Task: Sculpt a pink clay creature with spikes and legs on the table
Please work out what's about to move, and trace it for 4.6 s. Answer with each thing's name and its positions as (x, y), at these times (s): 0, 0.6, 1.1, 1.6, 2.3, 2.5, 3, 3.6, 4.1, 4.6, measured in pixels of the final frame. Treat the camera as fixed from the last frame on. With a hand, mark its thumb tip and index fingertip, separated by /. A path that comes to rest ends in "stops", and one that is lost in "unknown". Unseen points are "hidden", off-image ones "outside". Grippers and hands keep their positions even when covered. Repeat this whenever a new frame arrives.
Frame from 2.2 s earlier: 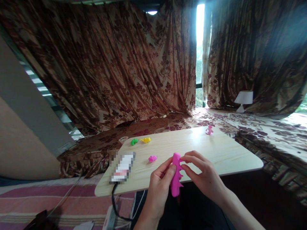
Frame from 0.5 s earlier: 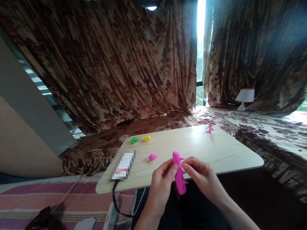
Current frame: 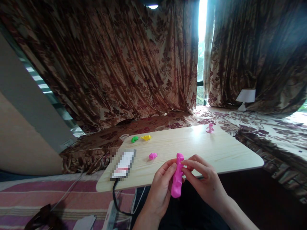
long spiked pink clay body: (178, 175) (177, 171) (180, 169) (179, 169) (180, 173) (179, 170) (177, 163) (179, 163) (184, 169) (183, 172)
left hand: (175, 164)/(179, 160) (173, 163)/(176, 158) (178, 169)/(177, 155) (177, 168)/(176, 155) (177, 166)/(182, 162) (175, 165)/(178, 159) (178, 169)/(176, 159) (182, 170)/(179, 159) stops
right hand: (185, 170)/(180, 165) (189, 170)/(184, 166) (187, 171)/(185, 171) (185, 170)/(183, 173) (187, 176)/(179, 173) (188, 173)/(182, 165) (188, 173)/(187, 175) (190, 173)/(187, 173) (190, 183)/(181, 177) (188, 184)/(184, 188)

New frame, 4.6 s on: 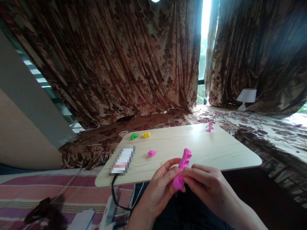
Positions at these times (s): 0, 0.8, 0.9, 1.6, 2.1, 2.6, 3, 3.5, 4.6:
long spiked pink clay body: (182, 169) (179, 165) (179, 165) (175, 162) (174, 163) (179, 166) (182, 169) (185, 177) (187, 174)
left hand: (179, 168)/(183, 160) (179, 170)/(178, 155) (179, 171)/(178, 155) (179, 170)/(175, 156) (180, 171)/(176, 161) (185, 176)/(182, 162) (182, 172)/(182, 160) (183, 177)/(190, 166) (184, 172)/(186, 163)
right hand: (187, 181)/(183, 184) (188, 181)/(184, 180) (188, 179)/(184, 180) (186, 178)/(185, 174) (186, 177)/(184, 175) (188, 174)/(185, 171) (193, 171)/(187, 170) (192, 178)/(184, 177) (192, 171)/(190, 170)

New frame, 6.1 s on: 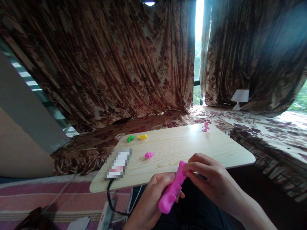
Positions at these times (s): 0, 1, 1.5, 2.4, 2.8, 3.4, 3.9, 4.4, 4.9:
long spiked pink clay body: (174, 187) (178, 192) (174, 193) (178, 159) (181, 156) (182, 152) (185, 148) (171, 142) (171, 139)
left hand: (176, 173)/(185, 182) (177, 172)/(183, 168) (175, 170)/(182, 175) (169, 154)/(172, 152) (170, 152)/(171, 149) (173, 158)/(176, 160) (169, 155)/(167, 149) (168, 144)/(168, 140) (166, 137)/(168, 139)
right hand: (189, 173)/(187, 179) (186, 176)/(183, 174) (187, 174)/(181, 171) (194, 160)/(192, 157) (194, 156)/(191, 152) (194, 153)/(193, 152) (195, 150)/(193, 148) (177, 143)/(175, 140) (174, 140)/(171, 139)

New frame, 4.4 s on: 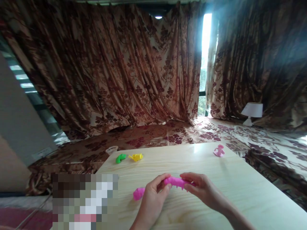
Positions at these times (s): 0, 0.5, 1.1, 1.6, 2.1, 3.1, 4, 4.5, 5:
long spiked pink clay body: (177, 183) (176, 176) (178, 160) (177, 159) (178, 161) (178, 158) (178, 158) (178, 156) (177, 154)
left hand: (171, 186)/(171, 177) (169, 171)/(172, 174) (174, 156)/(177, 155) (173, 156)/(175, 154) (174, 157)/(176, 157) (178, 160)/(177, 155) (174, 156)/(176, 157) (172, 157)/(173, 153) (170, 154)/(173, 153)
right hand: (187, 187)/(182, 179) (180, 177)/(177, 175) (179, 158)/(176, 160) (181, 156)/(176, 157) (181, 158)/(177, 156) (182, 157)/(179, 156) (183, 156)/(180, 155) (186, 154)/(183, 152) (187, 156)/(184, 150)

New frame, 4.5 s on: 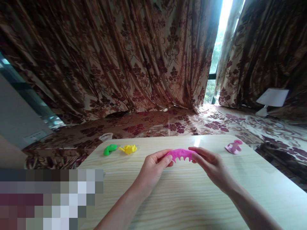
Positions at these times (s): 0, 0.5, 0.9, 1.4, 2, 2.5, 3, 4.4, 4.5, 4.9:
long spiked pink clay body: (181, 154) (180, 152) (181, 152) (182, 159) (181, 165) (182, 161) (181, 157) (179, 171) (178, 166) (178, 166)
small bright pink clay lump: (123, 200) (123, 200) (123, 200) (123, 200) (123, 200) hidden hidden (136, 196) (152, 188) (170, 188)
left hand: (172, 155)/(174, 148) (169, 152)/(173, 150) (169, 152)/(174, 154) (175, 158)/(177, 153) (178, 163)/(178, 163) (175, 163)/(177, 158) (171, 158)/(174, 153) (140, 202)/(144, 193) (153, 193)/(158, 189) (170, 181)/(181, 184)
right hand: (193, 154)/(189, 149) (195, 157)/(191, 146) (195, 157)/(190, 149) (190, 158)/(185, 155) (185, 165)/(180, 162) (188, 164)/(184, 160) (191, 157)/(187, 153) (183, 173)/(176, 168) (173, 188)/(164, 175) (172, 195)/(167, 190)

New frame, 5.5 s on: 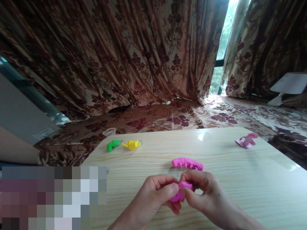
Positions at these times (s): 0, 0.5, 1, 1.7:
small bright pink clay lump: (181, 191) (179, 178) (183, 164) (181, 177)
left hand: (180, 185)/(188, 188) (169, 174)/(172, 175) (159, 166)/(164, 164) (173, 172)/(176, 164)
right hand: (183, 190)/(185, 199) (186, 178)/(187, 180) (207, 161)/(205, 152) (192, 165)/(189, 162)

